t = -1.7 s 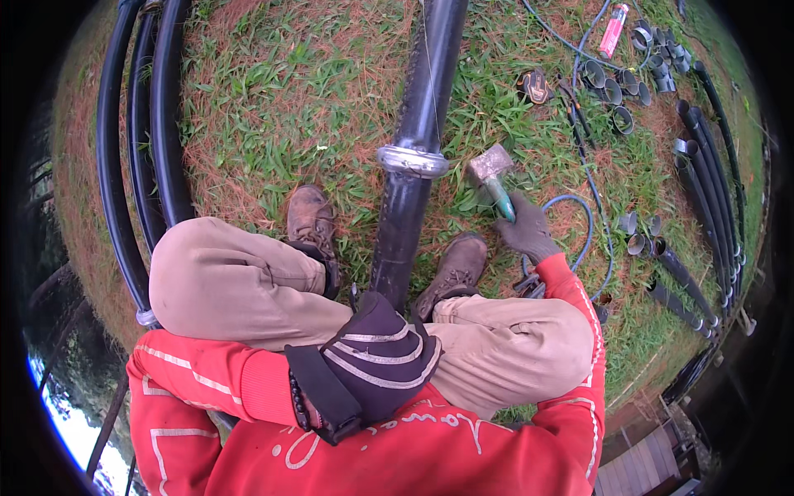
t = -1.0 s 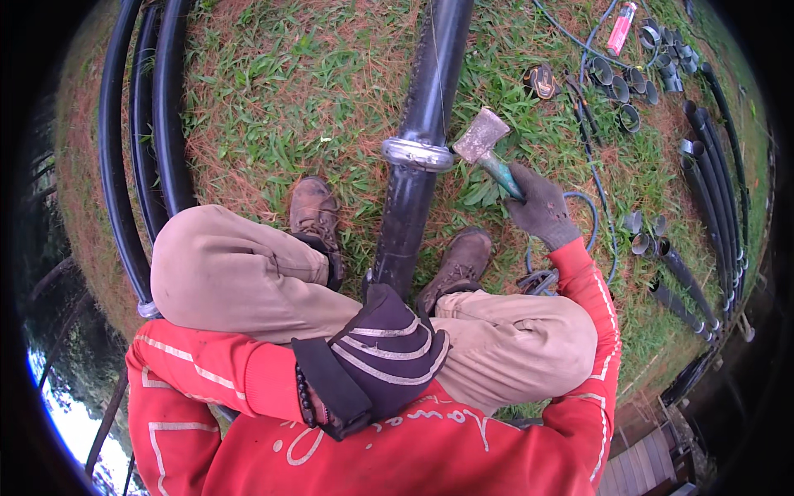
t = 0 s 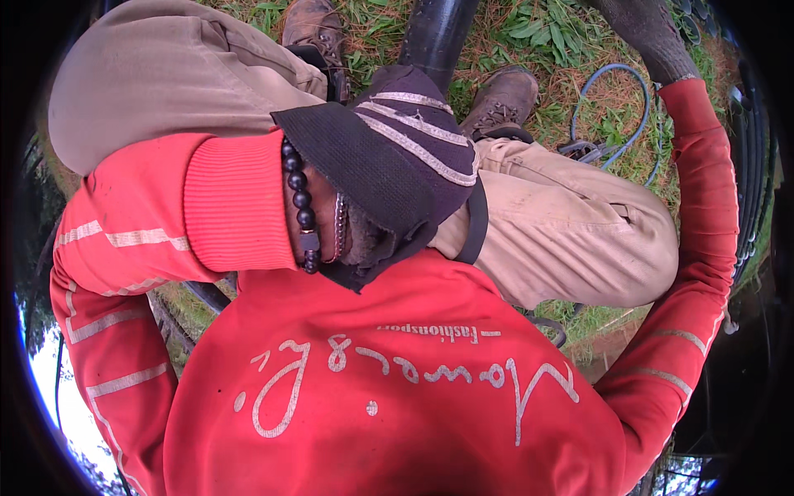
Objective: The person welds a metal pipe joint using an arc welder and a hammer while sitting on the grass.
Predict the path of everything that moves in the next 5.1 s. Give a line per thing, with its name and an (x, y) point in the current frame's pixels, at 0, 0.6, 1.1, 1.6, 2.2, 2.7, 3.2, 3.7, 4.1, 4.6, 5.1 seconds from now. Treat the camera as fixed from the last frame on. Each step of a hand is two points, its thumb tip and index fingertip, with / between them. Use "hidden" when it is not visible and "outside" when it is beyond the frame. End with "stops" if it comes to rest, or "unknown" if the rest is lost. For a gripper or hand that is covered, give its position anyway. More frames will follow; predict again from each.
green-handled hammer: outside (542, 5) (454, 12) (458, 5) (465, 5) (446, 5) outside outside (584, 3) (557, 11) (534, 32)
left hand: (433, 204)/(467, 185) (440, 176)/(463, 158) (468, 174)/(468, 154) (465, 176)/(457, 150) (475, 147)/(465, 144) (476, 136)/(478, 127) (461, 145)/(461, 129) (455, 170)/(457, 143) (456, 177)/(471, 146) (411, 163)/(448, 123) (394, 167)/(443, 124)
right hand: outside (533, 23)/(538, 4) (480, 54)/(486, 27) (466, 59)/(484, 36) (466, 52)/(491, 36) (452, 55)/(476, 38) (560, 6)/outside (589, 6)/outside (587, 13)/outside (576, 48)/(582, 23) (630, 145)/(629, 148)

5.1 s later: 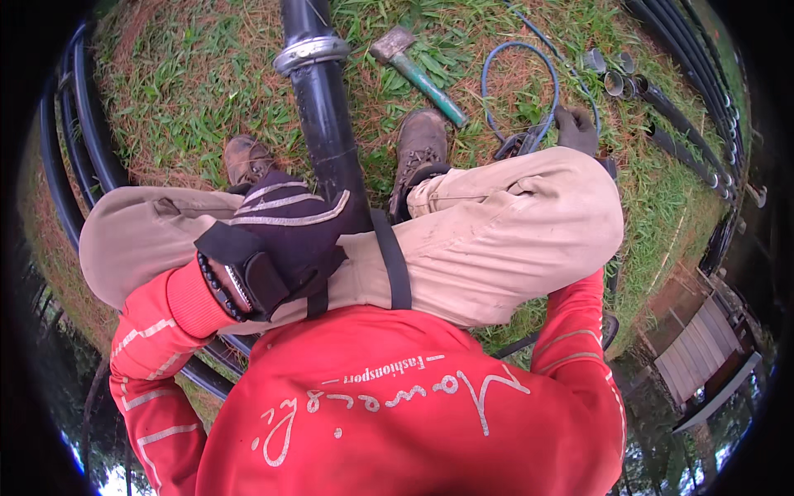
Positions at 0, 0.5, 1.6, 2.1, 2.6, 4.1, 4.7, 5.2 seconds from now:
welding electrode holder with rod: (521, 143) (521, 143) (663, 171) (464, 64) (424, 89) (415, 97) stops
left hand: (325, 248)/(344, 199) (319, 246)/(334, 209) (317, 229)/(328, 190) (77, 294)/(59, 283) (83, 282)/(62, 288) (87, 285)/(64, 284) stops
right hand: (550, 108)/(553, 111) (513, 164)/(516, 169) (606, 187)/(619, 187) (485, 94)/(493, 65) (448, 111)/(434, 85) (441, 120)/(435, 93) stops

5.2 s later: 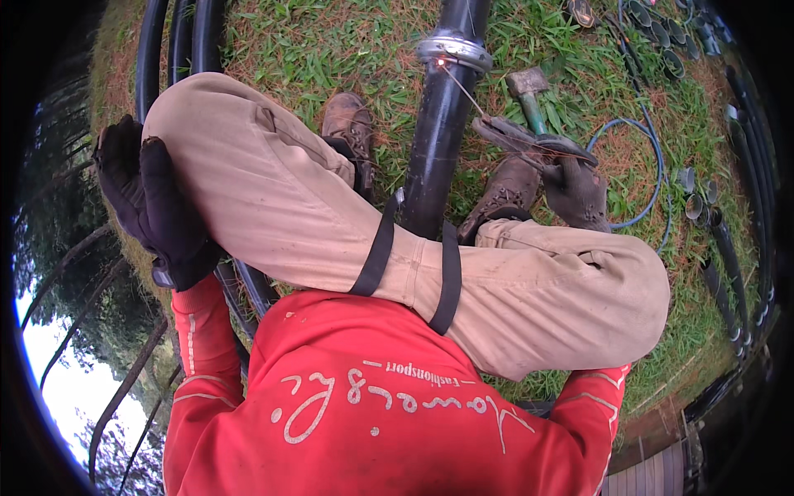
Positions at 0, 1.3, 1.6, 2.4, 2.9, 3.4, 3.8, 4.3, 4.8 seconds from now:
welding electrode holder with rod: (528, 143) (537, 157) (538, 157) (534, 157) (535, 158) (532, 154) (534, 166) (535, 152) hidden
right hand: (545, 171)/(549, 142) (548, 186)/(556, 164) (542, 191)/(553, 172) (541, 191)/(548, 173) (540, 193)/(550, 178) (539, 189)/(547, 171) (538, 192)/(545, 168) (539, 184)/(550, 172) unknown

